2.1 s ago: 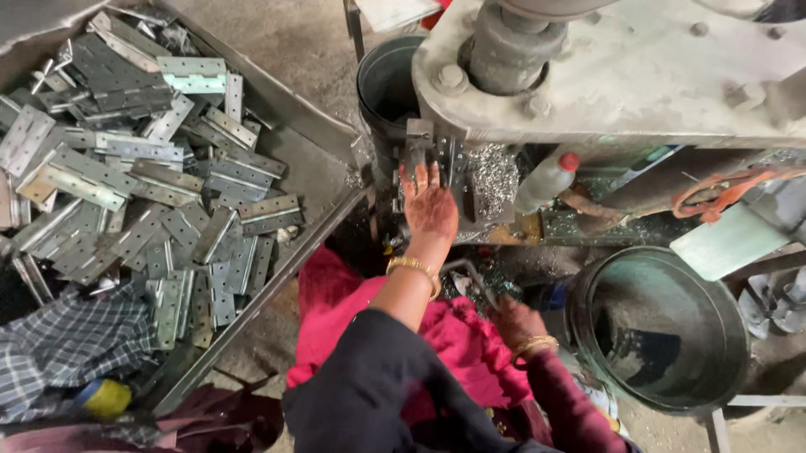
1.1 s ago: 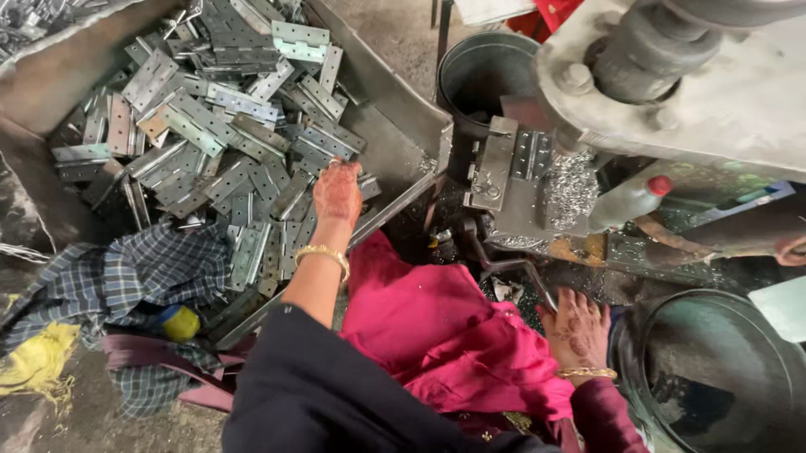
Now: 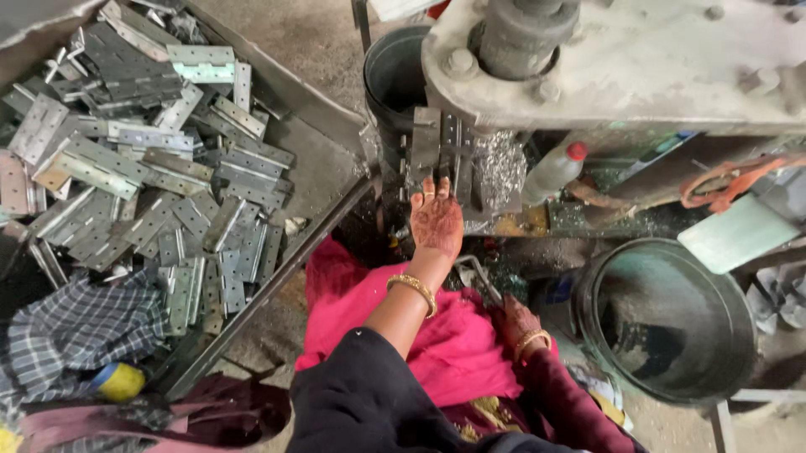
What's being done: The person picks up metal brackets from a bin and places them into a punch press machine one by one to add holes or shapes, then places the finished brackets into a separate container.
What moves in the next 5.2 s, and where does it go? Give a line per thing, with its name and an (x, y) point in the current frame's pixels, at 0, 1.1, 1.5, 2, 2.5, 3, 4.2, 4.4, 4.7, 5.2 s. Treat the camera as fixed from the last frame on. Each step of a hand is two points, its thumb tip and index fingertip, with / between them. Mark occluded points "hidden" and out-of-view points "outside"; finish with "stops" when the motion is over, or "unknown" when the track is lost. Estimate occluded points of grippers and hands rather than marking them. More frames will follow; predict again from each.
perforated steel hinge: (456, 176) (450, 158) (460, 192) (463, 198) (461, 181) (451, 165) (458, 150) stops
left hand: (452, 208)/(449, 198) (449, 189)/(449, 174) (459, 239)/(452, 212) (464, 210)/(457, 208) (455, 206)/(451, 189) (452, 199)/(452, 187) (455, 197)/(449, 175) (435, 180)/(432, 166) (298, 184)/(265, 169) (280, 184)/(277, 177)
right hand: (492, 310)/(504, 305) (490, 315)/(504, 313) (506, 304)/(518, 282) (506, 299)/(517, 288) (493, 316)/(504, 310) (497, 318)/(507, 312) (490, 313)/(500, 306) (507, 317)/(516, 306) (512, 287)/(525, 273) (504, 292)/(520, 277)

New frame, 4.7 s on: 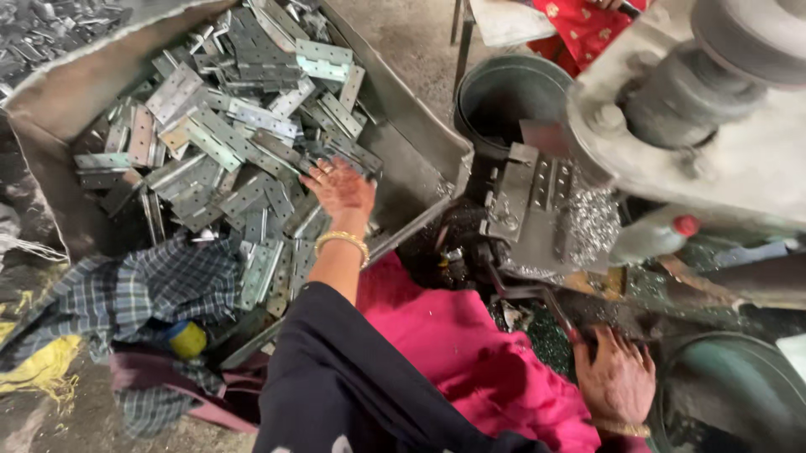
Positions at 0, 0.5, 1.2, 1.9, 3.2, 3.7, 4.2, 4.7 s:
bent metal press lever: (559, 315) (557, 314) (547, 310) (536, 336) (542, 319) (542, 316) (541, 311) (525, 330)
perforated steel hinge: (340, 170) (341, 174) (553, 229) (550, 210) (561, 195) (567, 208) (573, 220) (546, 257)
left hand: (370, 177)/(342, 155) (356, 174)/(354, 167) (527, 238)/(522, 214) (525, 232)/(521, 217) (532, 219)/(532, 197) (523, 256)/(519, 231) (524, 241)/(519, 231) (492, 282)/(485, 248)
right hand: (576, 335)/(591, 323) (563, 336)/(581, 324) (553, 343)/(568, 344) (541, 359)/(553, 356) (539, 343)/(553, 343) (549, 365)/(559, 346) (550, 346)/(566, 323) (534, 362)/(549, 337)

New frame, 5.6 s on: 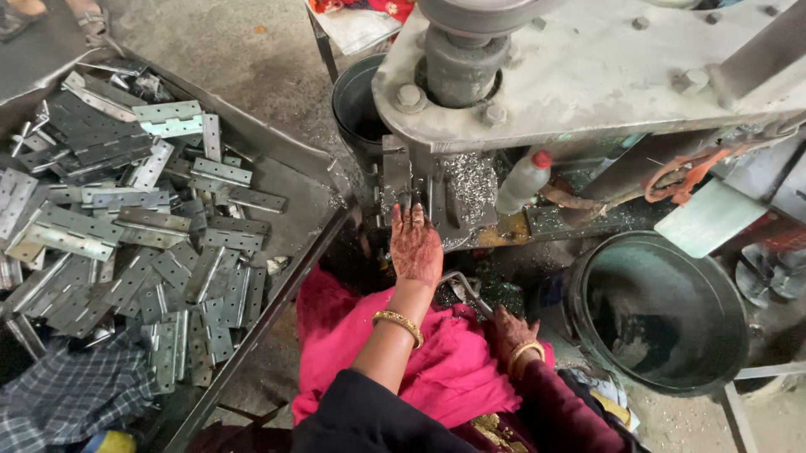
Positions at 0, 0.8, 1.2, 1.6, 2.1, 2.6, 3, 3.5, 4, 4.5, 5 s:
bent metal press lever: (477, 302) (475, 307) (470, 307) (492, 271) (492, 271) (492, 271) (492, 271) (492, 271) (492, 271) (472, 276) (476, 287)
perforated steel hinge: (426, 205) (421, 185) (409, 179) (417, 174) stops
perforated steel hinge: hidden hidden hidden (296, 223) (297, 220) (413, 264) (425, 251) (425, 246) (426, 233) (428, 220) (426, 201)
left hand: (427, 229)/(420, 214) (425, 211)/(419, 195) (422, 205)/(415, 191) (329, 226)/(322, 213) (298, 232)/(297, 212) (407, 258)/(407, 243) (421, 252)/(413, 235) (415, 244)/(404, 225) (414, 231)/(402, 212) (431, 234)/(426, 223) (427, 228)/(422, 208)
right hand: (485, 325)/(496, 311) (480, 329)/(490, 316) (477, 331)/(487, 318) (495, 296)/(508, 269) (453, 268)/(458, 244) (431, 274)/(422, 250) (435, 271)/(437, 240) (440, 260)/(433, 240) (453, 256)/(463, 219) (490, 297)/(498, 286) (485, 311)/(496, 307)

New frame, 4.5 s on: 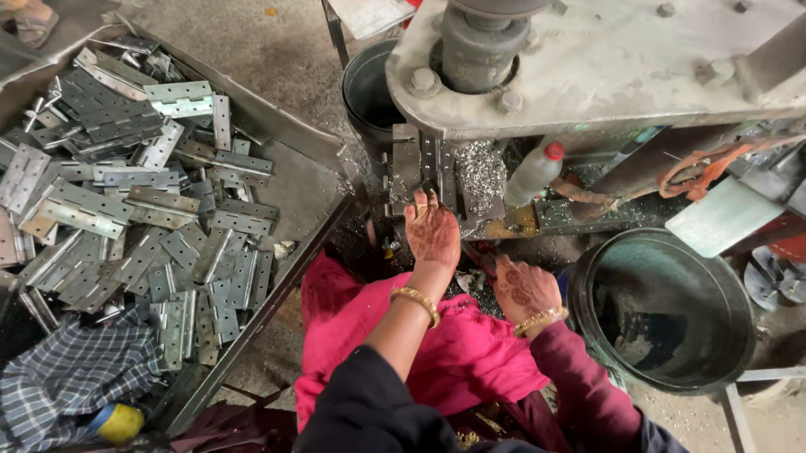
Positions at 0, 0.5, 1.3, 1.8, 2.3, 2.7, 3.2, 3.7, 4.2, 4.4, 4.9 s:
bent metal press lever: (480, 259) (483, 271) (481, 273) (480, 294) (487, 267) (484, 264) (482, 267) (481, 269) (479, 287) (483, 295) (481, 280)
perforated steel hinge: (438, 201) (436, 183) (434, 164) (433, 155) (459, 223) (447, 204) (441, 191) (436, 183) (432, 172) (430, 172) (424, 158)
left hand: (441, 215)/(436, 204) (437, 209)/(433, 189) (437, 201)/(434, 190) (437, 188)/(434, 175) (449, 237)/(452, 224) (448, 217)/(441, 208) (445, 216)/(438, 200) (438, 212)/(432, 198) (434, 207)/(432, 198) (437, 205)/(435, 195) (432, 202)/(429, 194)
right hand: (498, 281)/(506, 270) (491, 295)/(502, 292) (498, 308)/(510, 298) (488, 312)/(497, 308) (501, 271)/(519, 248) (491, 284)/(510, 263) (494, 294)/(506, 268) (491, 296)/(505, 292) (496, 308)/(502, 303) (492, 316)/(501, 311) (496, 310)/(507, 306)

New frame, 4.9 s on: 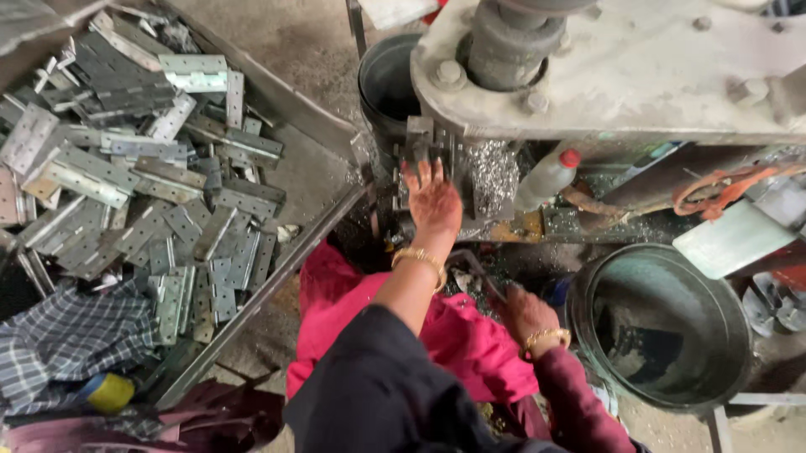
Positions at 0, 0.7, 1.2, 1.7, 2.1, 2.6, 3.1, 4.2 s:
bent metal press lever: (486, 281) (491, 273) (484, 270) (490, 270) (480, 271) (479, 265) (481, 283) (489, 290)
perforated steel hinge: hidden (254, 252) (269, 226) (256, 226) (411, 202) (446, 186) (448, 164) (449, 157)
left hand: (446, 199)/(443, 190) (255, 233)/(228, 223) (268, 233)/(253, 218) (265, 241)/(259, 223) (396, 195)/(398, 175) (446, 214)/(439, 197) (444, 202)/(441, 186) (452, 198)/(447, 179)
right hand: (499, 312)/(510, 309) (508, 273)/(527, 259) (503, 282)/(513, 271) (503, 287)/(513, 273) (494, 289)/(510, 267) (491, 296)/(505, 288) (497, 307)/(507, 301) (496, 311)/(508, 295)

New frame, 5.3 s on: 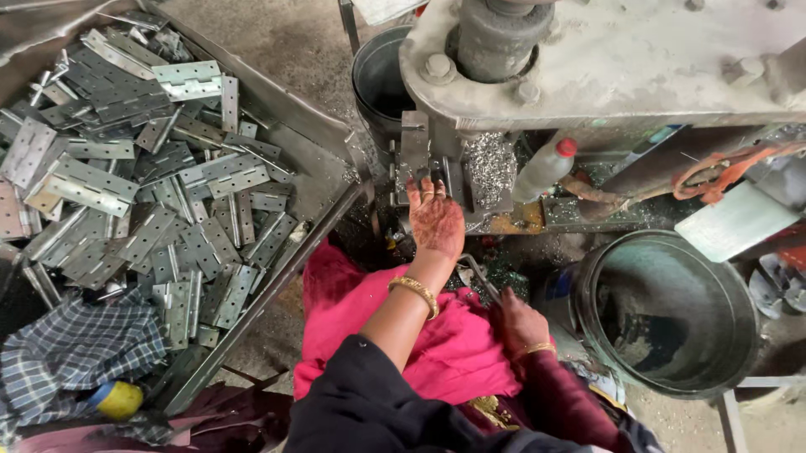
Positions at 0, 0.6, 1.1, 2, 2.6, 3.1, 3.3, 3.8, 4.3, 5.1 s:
bent metal press lever: (487, 286) (489, 286) (488, 280) (480, 297) (493, 260) (487, 261) (497, 278) (488, 279) (485, 292) (489, 290)
perforated steel hinge: (446, 180) (451, 174) (445, 166) (437, 154) (444, 154) (444, 154) (444, 154) (444, 154) (444, 154) hidden
perforated steel hinge: (271, 239) (271, 239) (271, 239) (271, 239) (271, 239) (273, 220) (277, 213) (437, 213) (446, 187) (450, 164)
left hand: (450, 214)/(444, 204) (447, 210)/(443, 203) (444, 198)/(441, 195) (447, 190)/(438, 173) (283, 193)/(256, 170) (298, 210)/(298, 210) (293, 210)/(291, 210) (435, 213)/(428, 191) (446, 210)/(443, 208) (454, 199)/(452, 196)
right hand: (498, 304)/(508, 293) (494, 304)/(506, 297) (500, 309)/(511, 301) (489, 314)/(497, 302) (520, 263)/(528, 257) (511, 265)/(520, 260) (516, 303)/(524, 285) (504, 309)/(512, 291) (499, 313)/(506, 295) (506, 313)/(510, 302)

